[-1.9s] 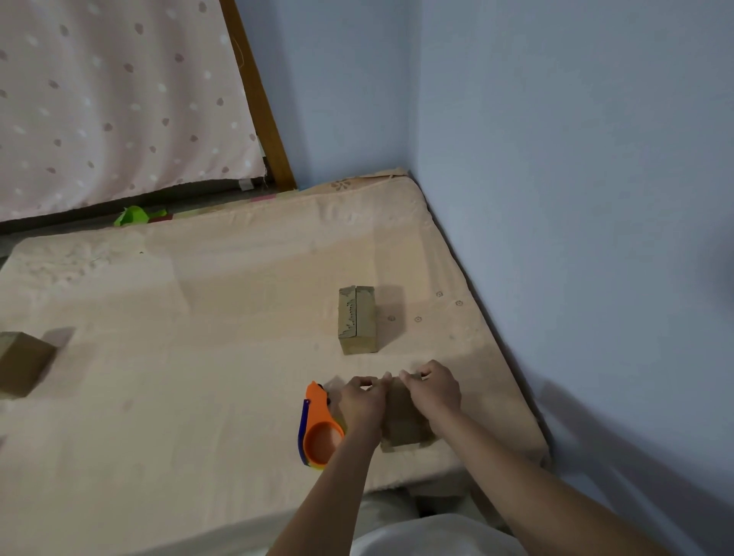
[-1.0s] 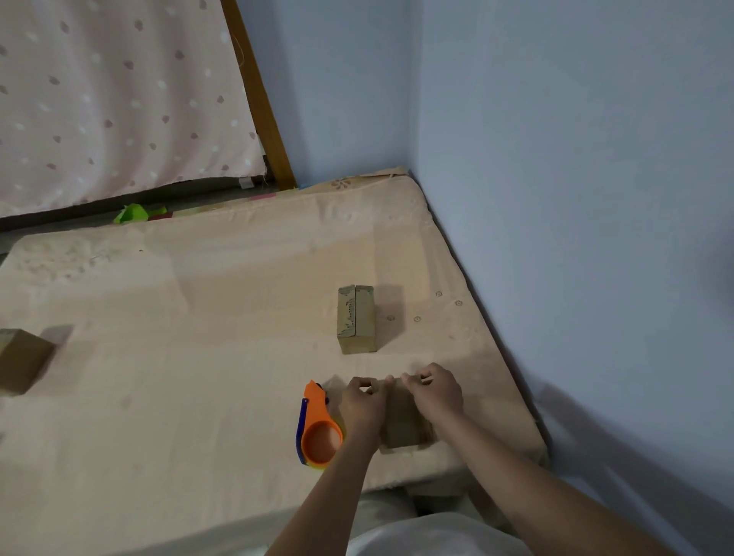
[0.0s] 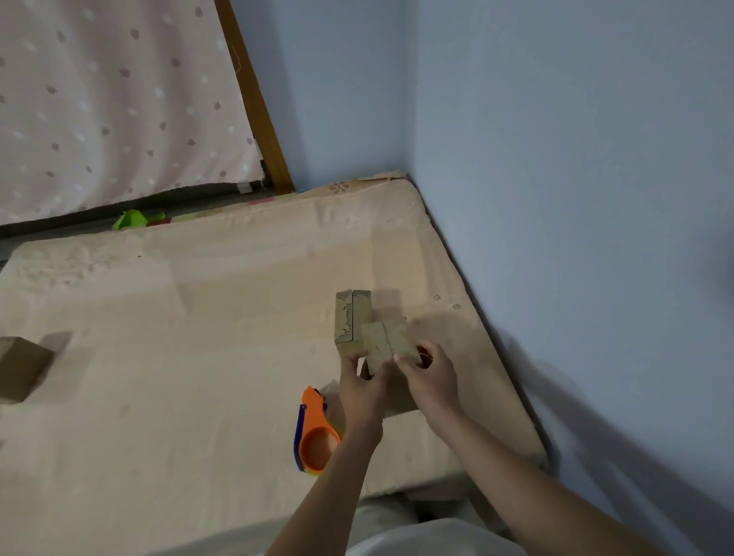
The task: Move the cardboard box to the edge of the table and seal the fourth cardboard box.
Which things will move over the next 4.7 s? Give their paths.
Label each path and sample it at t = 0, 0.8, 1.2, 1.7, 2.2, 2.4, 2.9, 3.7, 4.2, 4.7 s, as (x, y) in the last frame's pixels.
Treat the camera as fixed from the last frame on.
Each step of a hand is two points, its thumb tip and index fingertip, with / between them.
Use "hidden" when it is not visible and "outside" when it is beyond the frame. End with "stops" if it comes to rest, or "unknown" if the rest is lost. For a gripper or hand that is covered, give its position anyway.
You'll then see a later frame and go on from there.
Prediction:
brown cardboard box: (390, 361) (392, 383) (392, 384) (396, 390) (407, 394) (402, 394) (406, 405) (409, 398) stops
left hand: (388, 357)/(370, 352) (395, 413)/(387, 392) (388, 412)/(386, 393) (398, 364)/(393, 333) (381, 389)/(374, 379) (381, 395)/(367, 389) (383, 387)/(384, 405) (405, 401)/(386, 397) (361, 394)/(359, 379) (311, 449)/(300, 438)
right hand: (396, 354)/(409, 342) (403, 413)/(401, 391) (410, 410)/(407, 391) (399, 401)/(402, 411) (434, 381)/(436, 379) (424, 370)/(422, 363) (415, 391)/(418, 388) (413, 401)/(417, 390) stops

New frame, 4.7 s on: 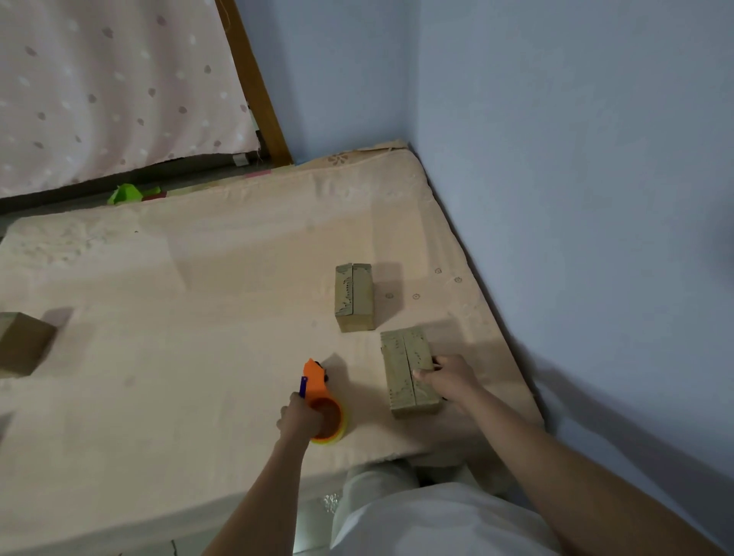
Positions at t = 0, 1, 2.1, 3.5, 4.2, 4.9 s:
orange and blue tape dispenser: (321, 404) (365, 376) (390, 401) (367, 411) stops
left hand: (312, 419)/(302, 408) (350, 382)/(345, 362) (381, 403)/(363, 372) (346, 422)/(342, 388) (350, 417)/(345, 382) (349, 417)/(345, 382)
right hand: (416, 370)/(418, 363) (404, 328)/(404, 340) (422, 377)/(427, 374) (445, 393)/(445, 400) (448, 396)/(456, 389) (414, 389)/(433, 387)

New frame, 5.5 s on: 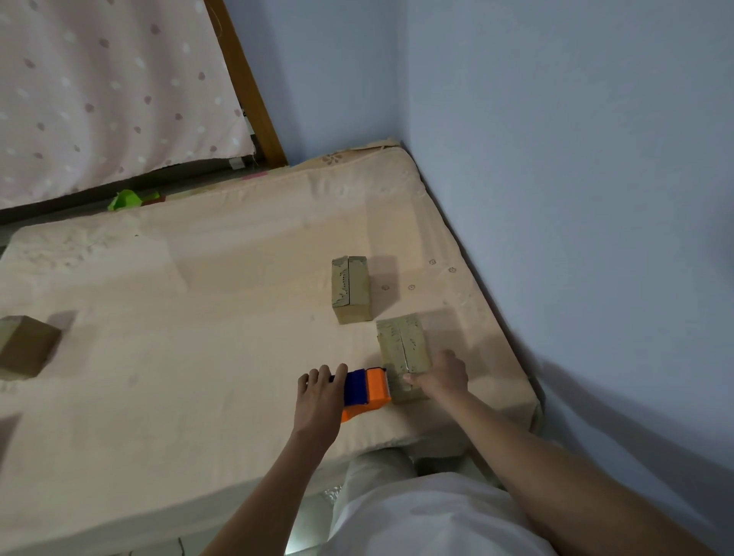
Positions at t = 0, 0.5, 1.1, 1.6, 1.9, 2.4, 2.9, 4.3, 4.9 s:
orange and blue tape dispenser: (364, 391) (333, 397) (324, 404) (330, 387) (321, 384) stops
left hand: (340, 405)/(342, 367) (325, 411)/(313, 379) (304, 412)/(307, 384) (310, 403)/(312, 400) (365, 384)/(370, 373) (387, 389)/(387, 387) (385, 383)/(390, 381) (371, 375)/(387, 370) (370, 346)/(376, 350)
right hand: (403, 375)/(433, 360) (404, 375)/(435, 359) (404, 376)/(435, 360) (404, 376)/(436, 363) (404, 376)/(435, 364) (403, 377)/(433, 368) (403, 376)/(433, 366) (437, 361)/(431, 371) (430, 338)/(426, 323)

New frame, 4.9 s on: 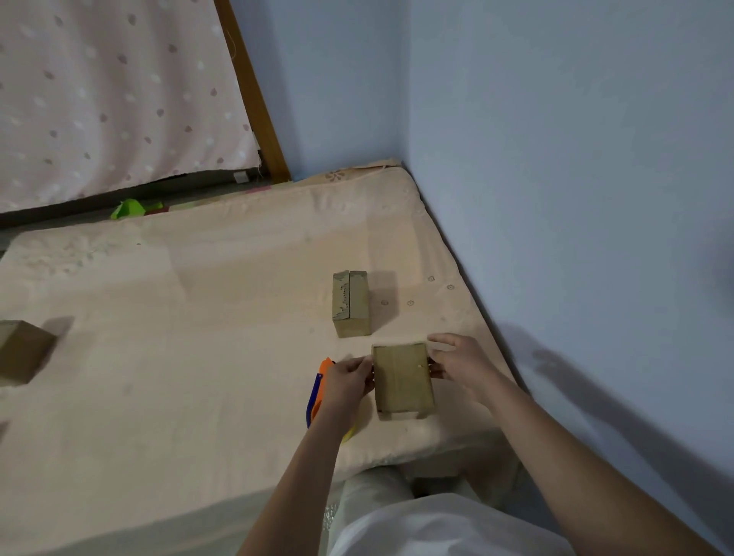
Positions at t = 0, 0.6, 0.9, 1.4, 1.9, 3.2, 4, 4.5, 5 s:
right hand: (430, 352)/(426, 338) (420, 347)/(412, 346) (409, 349)/(412, 345) (409, 347)/(409, 345) (408, 343)/(408, 347) (396, 348)/(409, 353) (396, 347)/(411, 350) (412, 342)/(412, 350) (419, 344)/(410, 353)

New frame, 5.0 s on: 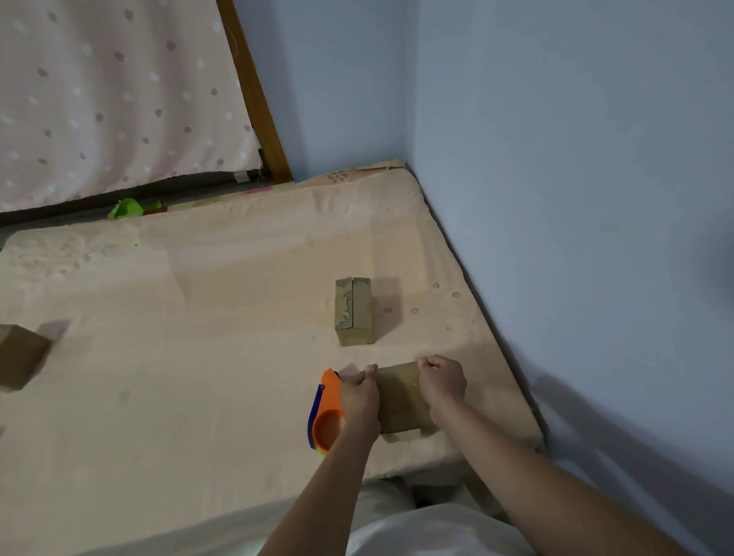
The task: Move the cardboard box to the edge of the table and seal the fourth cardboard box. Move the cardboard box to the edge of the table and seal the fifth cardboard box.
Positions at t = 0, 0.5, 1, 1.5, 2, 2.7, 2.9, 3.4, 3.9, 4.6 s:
brown cardboard box: (403, 400) (404, 400) (398, 359) (403, 375) (403, 379) (397, 372) (377, 377) (263, 405) (58, 458) outside
left hand: (369, 364)/(374, 369) (378, 361)/(377, 367) (376, 347)/(371, 333) (410, 392)/(391, 383) (391, 363)/(366, 353) (387, 373)/(374, 370) (368, 376)/(355, 373) (253, 405)/(242, 401) (30, 464)/(45, 455) outside
right hand: (425, 358)/(415, 367) (419, 356)/(418, 360) (425, 347)/(420, 339) (416, 384)/(419, 378) (416, 377)/(430, 384) (400, 363)/(410, 361) (380, 374)/(393, 366) (266, 399)/(277, 388) (50, 456)/(81, 442) outside

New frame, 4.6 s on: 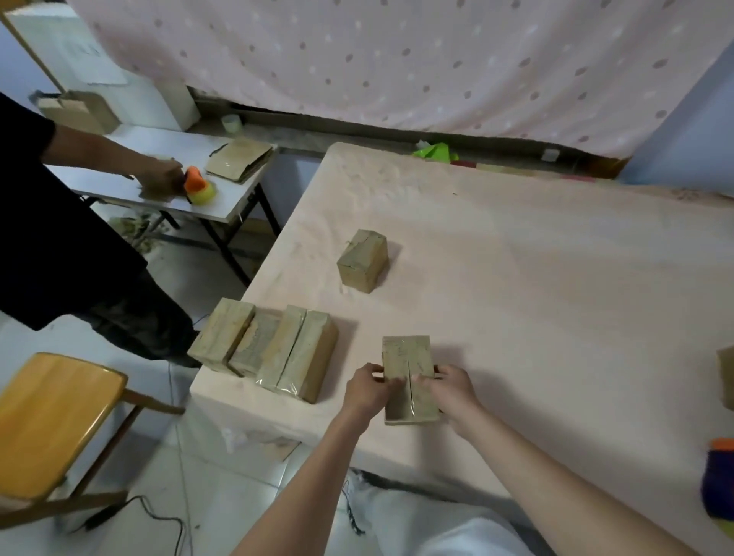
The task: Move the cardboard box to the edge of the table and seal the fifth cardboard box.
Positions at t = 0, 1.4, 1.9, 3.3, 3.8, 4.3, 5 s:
brown cardboard box: (409, 379) (340, 363) (331, 362) hidden hidden hidden hidden
small cardboard box with torn surface: (727, 376) (727, 376) (727, 376) (727, 376) outside (722, 376) (687, 377)
left hand: (405, 377)/(387, 372) (224, 335)/(215, 331) (249, 313)/(254, 289) (716, 371)/(699, 338) outside outside outside
right hand: (413, 378)/(415, 374) (343, 367)/(345, 361) (345, 342)/(364, 330) outside outside outside outside

